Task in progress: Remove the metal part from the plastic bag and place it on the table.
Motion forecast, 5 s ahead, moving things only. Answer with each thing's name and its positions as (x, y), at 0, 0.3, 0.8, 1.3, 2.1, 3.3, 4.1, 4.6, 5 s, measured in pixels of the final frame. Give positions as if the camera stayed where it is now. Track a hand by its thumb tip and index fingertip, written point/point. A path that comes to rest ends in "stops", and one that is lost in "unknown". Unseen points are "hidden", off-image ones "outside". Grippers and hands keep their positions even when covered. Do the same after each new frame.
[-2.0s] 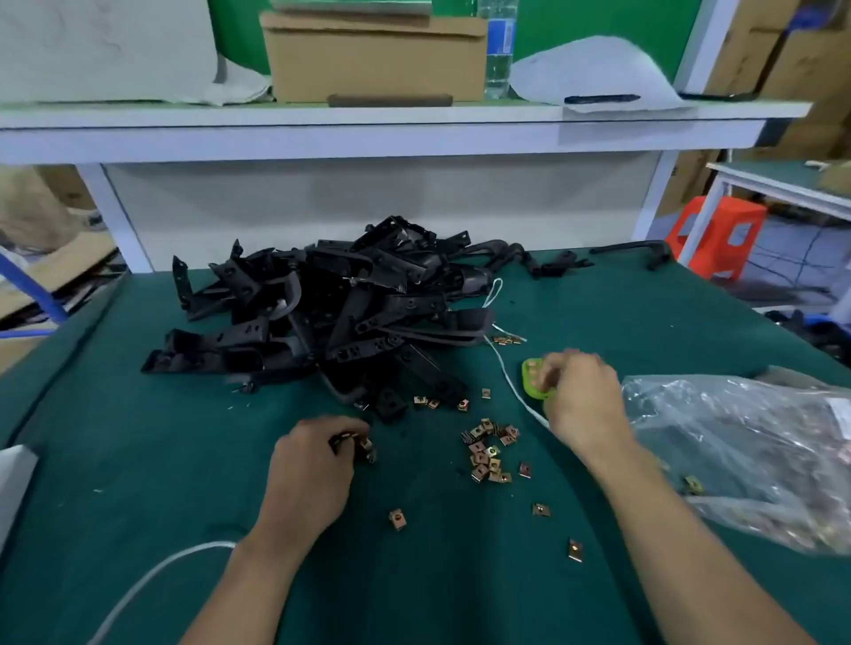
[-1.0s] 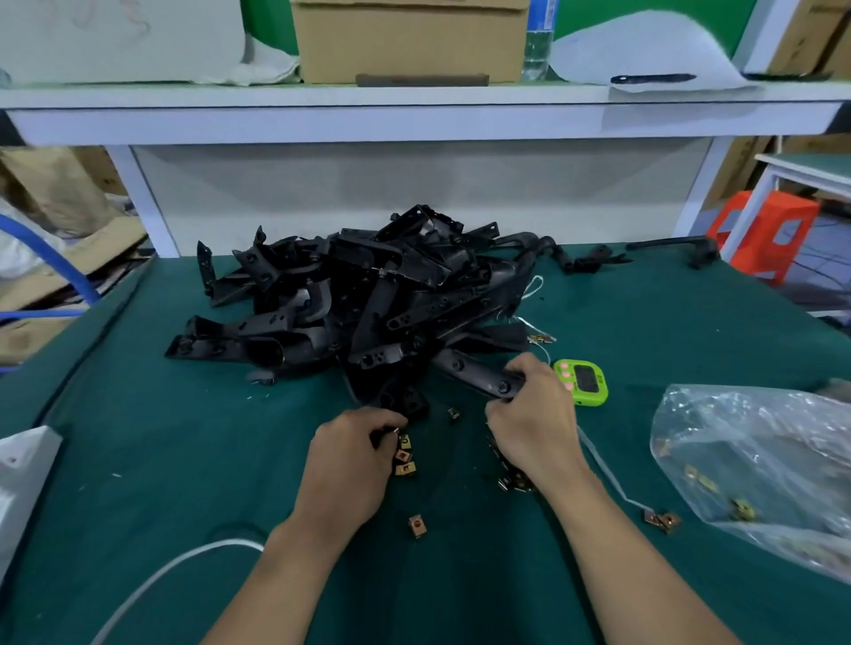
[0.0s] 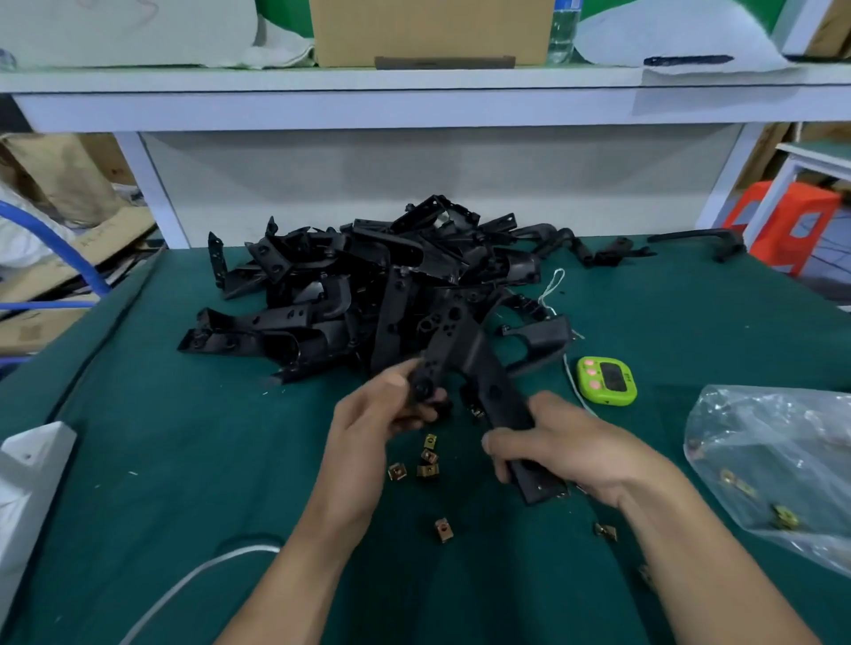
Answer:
black plastic bracket: (481, 376) (465, 387) (490, 405) (475, 389) (490, 416) outside stops
clear plastic bag of metal clips: (781, 465) (781, 465) (781, 465) (781, 465) (781, 465) outside outside outside outside
small brass clip: hidden hidden (431, 454) (445, 437) (456, 452) hidden hidden hidden hidden
left hand: (407, 378)/(438, 363) (445, 421)/(447, 429) (431, 469)/(433, 452) (436, 448)/(446, 420) (452, 455)/(449, 448) (797, 453)/(768, 351) outside (844, 395)/(842, 402) (667, 413)/(674, 410)
right hand: (479, 453)/(506, 476) (493, 426)/(495, 396) (485, 415)/(513, 421) (451, 439)/(453, 438) (460, 458)/(461, 453) outside/(824, 505) outside/(849, 464) (845, 478)/(843, 487) (830, 457)/(827, 481)

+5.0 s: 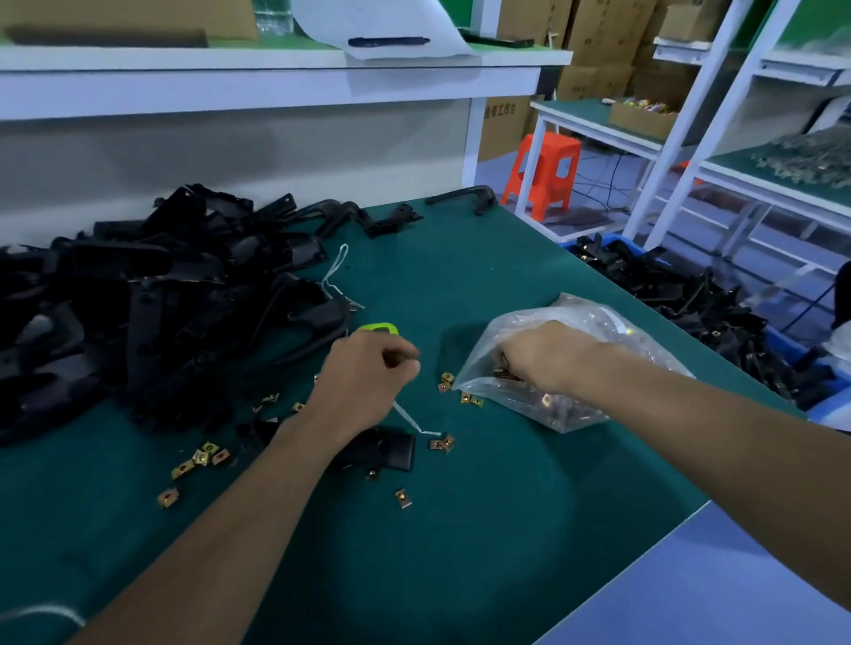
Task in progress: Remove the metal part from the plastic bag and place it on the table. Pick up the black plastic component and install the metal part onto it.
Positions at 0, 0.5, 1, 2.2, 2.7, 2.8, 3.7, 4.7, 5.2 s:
clear plastic bag of metal clips: (574, 359) (520, 369) stops
handful of brass clips: (504, 364) (443, 404) (416, 428) (337, 420) hidden hidden hidden (332, 396) (332, 396)
small brass clip: hidden hidden hidden hidden (243, 413) (231, 418) (228, 433) (233, 436) (235, 438)
left hand: (411, 362)/(417, 358) (410, 432)/(418, 425) (392, 445)/(399, 399) (284, 455)/(304, 448) (241, 420)/(243, 396) (228, 427)/(231, 406) (248, 439)/(234, 414) (249, 453)/(222, 451) (239, 445)/(227, 434)
right hand: (518, 362)/(518, 379) (433, 391)/(422, 390) (459, 399)/(423, 395) (378, 398)/(362, 400) (242, 413)/(245, 405) (234, 424)/(232, 410) (232, 428)/(234, 434) (220, 454)/(229, 450) (244, 438)/(231, 434)

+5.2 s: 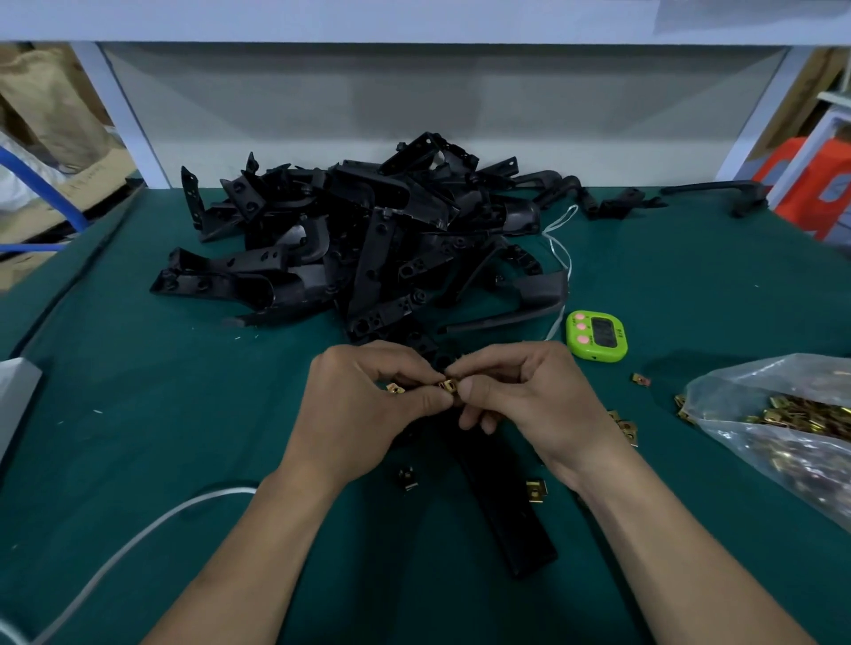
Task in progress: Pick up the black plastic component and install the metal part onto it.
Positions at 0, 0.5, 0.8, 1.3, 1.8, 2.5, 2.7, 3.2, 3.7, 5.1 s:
black plastic bracket: (489, 472) (489, 472) (489, 472) (489, 472) (480, 383) (471, 409) (469, 409) (472, 413) (465, 422) (557, 369)
small brass clip: (449, 386) (454, 389) (455, 396) (364, 325) (403, 356) (438, 382) (439, 383) (444, 390) hidden (554, 340)
left hand: (451, 394)/(446, 378) (460, 401)/(451, 385) (445, 400)/(448, 392) (363, 338)/(357, 327) (404, 354)/(407, 344) (439, 402)/(439, 372) (438, 399)/(441, 372) (443, 398)/(444, 376) (455, 404)/(454, 357) (469, 414)/(488, 377)
right hand: (455, 389)/(448, 379) (457, 398)/(455, 389) (464, 406)/(454, 394) (495, 368)/(483, 356) (462, 395)/(473, 344) (483, 398)/(475, 369) (484, 401)/(473, 371) (496, 402)/(477, 377) (497, 403)/(480, 385) (556, 397)/(547, 362)

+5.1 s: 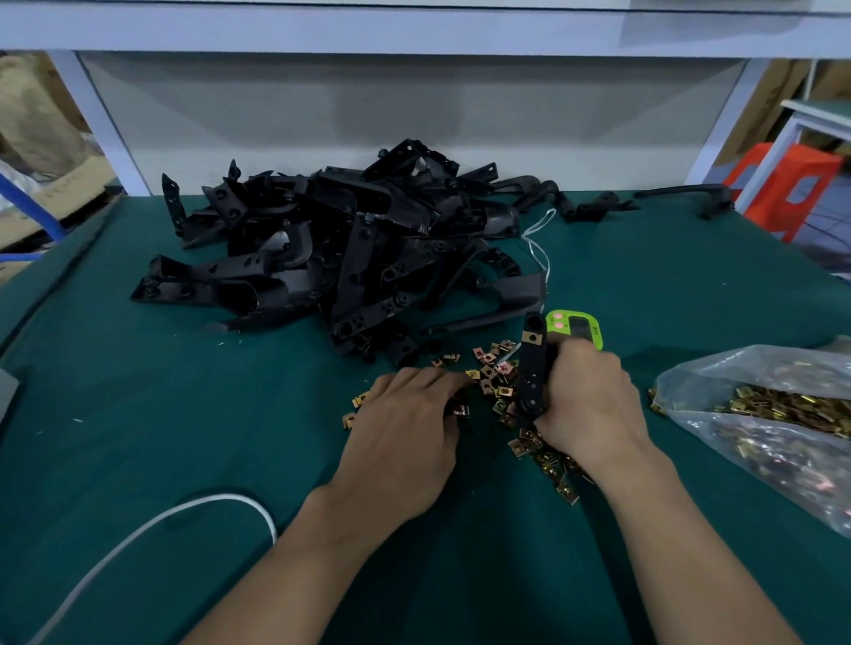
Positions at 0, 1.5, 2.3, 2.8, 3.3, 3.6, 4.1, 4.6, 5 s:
black plastic bracket: (535, 366) (539, 399) (556, 360) (513, 389) (498, 400) (498, 400) (501, 400) (486, 409) (493, 399)
small brass clip: (532, 338) (522, 370) (556, 321) (504, 357) (487, 377) (489, 374) (492, 376) (476, 384) (485, 368)
small brass clip: hidden hidden (479, 384) (453, 373) (473, 414) (479, 424) (486, 425) (489, 433) (488, 421)
left hand: (452, 411)/(470, 376) (466, 419)/(457, 404) (480, 392)/(497, 386) (451, 380)/(458, 369) (470, 417)/(474, 409) (480, 429)/(486, 426) (486, 429)/(489, 427) (496, 448)/(487, 439) (486, 415)/(499, 423)
right hand: (535, 393)/(527, 359) (511, 435)/(523, 429) (483, 375)/(488, 374) (531, 396)/(514, 372) (521, 398)/(502, 377) (524, 398)/(498, 362) (531, 399)/(500, 360) (501, 404)/(474, 353) (478, 410)/(486, 387)

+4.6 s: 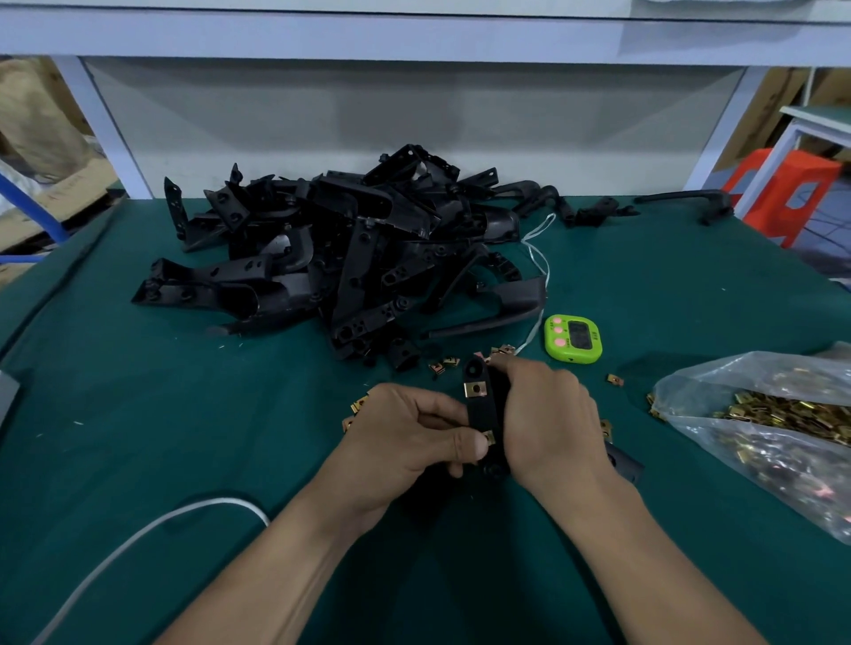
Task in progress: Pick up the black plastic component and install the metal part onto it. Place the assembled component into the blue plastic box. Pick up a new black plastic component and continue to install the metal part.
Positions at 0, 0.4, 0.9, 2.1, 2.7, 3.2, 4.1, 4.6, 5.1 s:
black plastic bracket: (485, 414) (493, 404) (489, 403) outside outside hidden hidden hidden hidden
black plastic bracket: (511, 302) (511, 302) (511, 302) (511, 302) hidden hidden (516, 293) (507, 410) (419, 349)
small brass clip: (476, 388) (485, 373) (480, 373) outside hidden hidden hidden hidden hidden
left hand: (496, 453)/(486, 444) (486, 420)/(498, 428) (481, 411)/(490, 401) outside outside (592, 294)/(653, 288) (395, 386)/(403, 362) (455, 401)/(468, 369) (378, 334)/(403, 345)
right hand: (501, 409)/(474, 357) (478, 415)/(486, 392) (485, 406)/(475, 376) outside outside (673, 348)/(648, 332) (505, 259)/(513, 246) (542, 293)/(519, 307) (424, 350)/(435, 332)

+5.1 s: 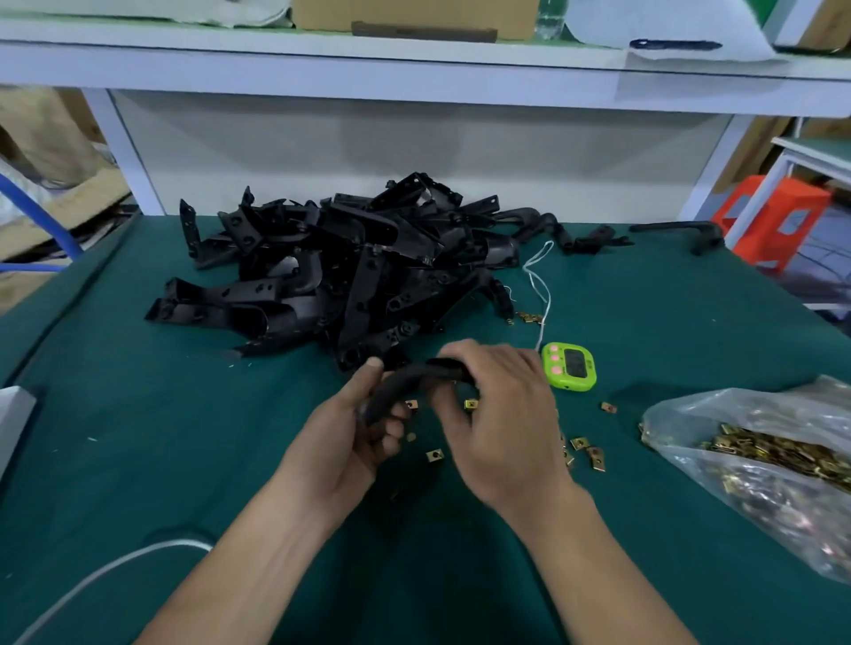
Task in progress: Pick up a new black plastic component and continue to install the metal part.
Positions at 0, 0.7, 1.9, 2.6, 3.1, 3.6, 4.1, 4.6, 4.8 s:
black plastic bracket: (423, 378) (518, 362) (459, 415) (491, 383) (498, 378) (524, 378) (524, 381) (483, 429) (475, 426)
small brass clip: hidden hidden (410, 405) (440, 417) (439, 412) (402, 431) hidden hidden hidden
left hand: (385, 364)/(408, 375) (427, 418)/(439, 408) (411, 412)/(416, 388) (432, 427)/(436, 404) (434, 413)/(436, 412) (413, 432)/(414, 426) (418, 425)/(430, 420) (467, 464)/(487, 444) (457, 458)/(474, 443)
right hand: (428, 381)/(438, 363) (522, 374)/(535, 375) (437, 421)/(439, 417) (445, 417)/(448, 417) (444, 424)/(446, 415) (527, 399)/(534, 393) (500, 412)/(502, 407) (495, 451)/(504, 439) (484, 451)/(496, 437)

